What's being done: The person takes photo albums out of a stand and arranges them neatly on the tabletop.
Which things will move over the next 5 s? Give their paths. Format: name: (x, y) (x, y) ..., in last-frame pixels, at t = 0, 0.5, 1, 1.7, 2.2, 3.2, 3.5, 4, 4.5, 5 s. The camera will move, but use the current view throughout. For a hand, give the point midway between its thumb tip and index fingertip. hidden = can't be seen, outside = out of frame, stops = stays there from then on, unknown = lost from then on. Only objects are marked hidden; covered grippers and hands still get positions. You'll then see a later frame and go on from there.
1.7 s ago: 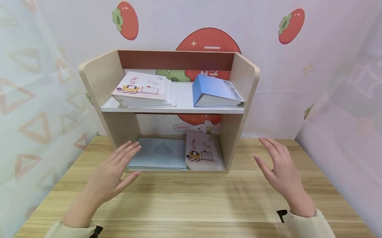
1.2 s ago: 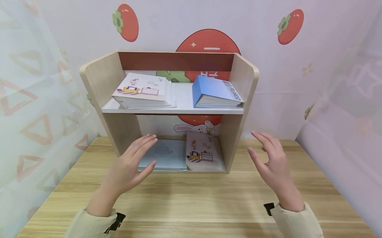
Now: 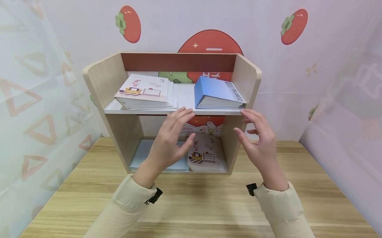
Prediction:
left hand: (194, 125) (198, 112) (202, 105) (204, 103) (203, 102) (206, 107) (206, 110) (206, 115) (207, 118) (202, 114)
right hand: (239, 121) (236, 114) (233, 109) (233, 111) (235, 112) (243, 113) (245, 114) (245, 115) (245, 119) (245, 119)

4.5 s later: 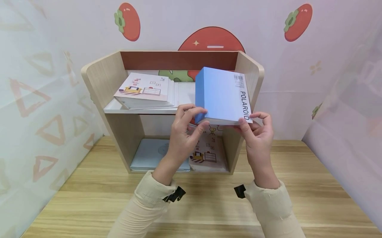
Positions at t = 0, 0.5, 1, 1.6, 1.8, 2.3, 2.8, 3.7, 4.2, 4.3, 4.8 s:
blue Polaroid photo album: (223, 95) (223, 97) (224, 101) (224, 109) (225, 114) (225, 118) (227, 122) (231, 132) (238, 135) (240, 136) (248, 140)
left hand: (208, 118) (203, 114) (203, 119) (205, 126) (205, 129) (205, 132) (206, 136) (211, 143) (216, 148) (218, 149) (227, 153)
right hand: (247, 119) (247, 118) (247, 121) (248, 126) (249, 128) (249, 129) (251, 132) (257, 137) (263, 140) (265, 141) (275, 144)

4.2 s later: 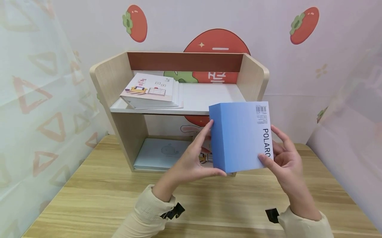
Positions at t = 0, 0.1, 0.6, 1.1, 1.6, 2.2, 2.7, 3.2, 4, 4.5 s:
blue Polaroid photo album: (241, 137) (243, 138) (252, 142) (263, 147) (274, 151) (287, 156) (292, 163) (292, 168) (289, 177) (282, 181)
left hand: (219, 149) (221, 150) (230, 154) (239, 158) (249, 160) (262, 164) (268, 170) (268, 174) (265, 180) (260, 182)
right hand: (267, 142) (269, 143) (279, 147) (291, 150) (302, 154) (317, 158) (321, 163) (318, 166) (310, 174) (302, 178)

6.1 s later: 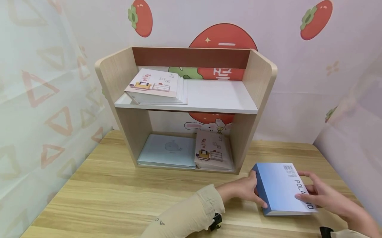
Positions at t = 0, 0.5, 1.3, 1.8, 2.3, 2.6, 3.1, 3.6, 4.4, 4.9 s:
blue Polaroid photo album: (283, 188) (282, 190) (282, 192) (280, 192) (281, 196) stops
left hand: (262, 187) (262, 190) (265, 191) (265, 190) (261, 191) (251, 186) (242, 171) (226, 155) (178, 128) (137, 111)
right hand: (299, 185) (298, 186) (299, 188) (296, 192) unknown

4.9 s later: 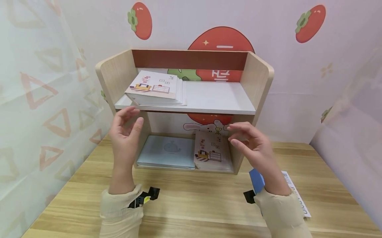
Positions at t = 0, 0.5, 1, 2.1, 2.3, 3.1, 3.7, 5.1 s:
white photo album with armchair illustration: (156, 88) (156, 88) (156, 88) (155, 88) (157, 89) (156, 91) (157, 91) (160, 95)
left hand: (137, 112) (125, 101) (127, 96) (131, 91) (131, 92) (133, 97) (134, 98) (134, 106)
right hand: (232, 135) (221, 123) (205, 115) (177, 108) (177, 109) (185, 106) (182, 107) (180, 113)

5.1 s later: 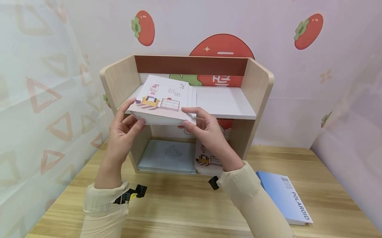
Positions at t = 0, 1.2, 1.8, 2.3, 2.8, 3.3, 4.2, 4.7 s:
white photo album with armchair illustration: (163, 99) (166, 100) (168, 103) (170, 107) (172, 111) (176, 114) (185, 121) (192, 127)
left hand: (138, 110) (142, 116) (143, 118) (140, 116) (142, 121) (146, 125) (154, 133) (161, 140)
right hand: (182, 116) (184, 118) (193, 114) (195, 115) (197, 118) (201, 120) (213, 130) (221, 136)

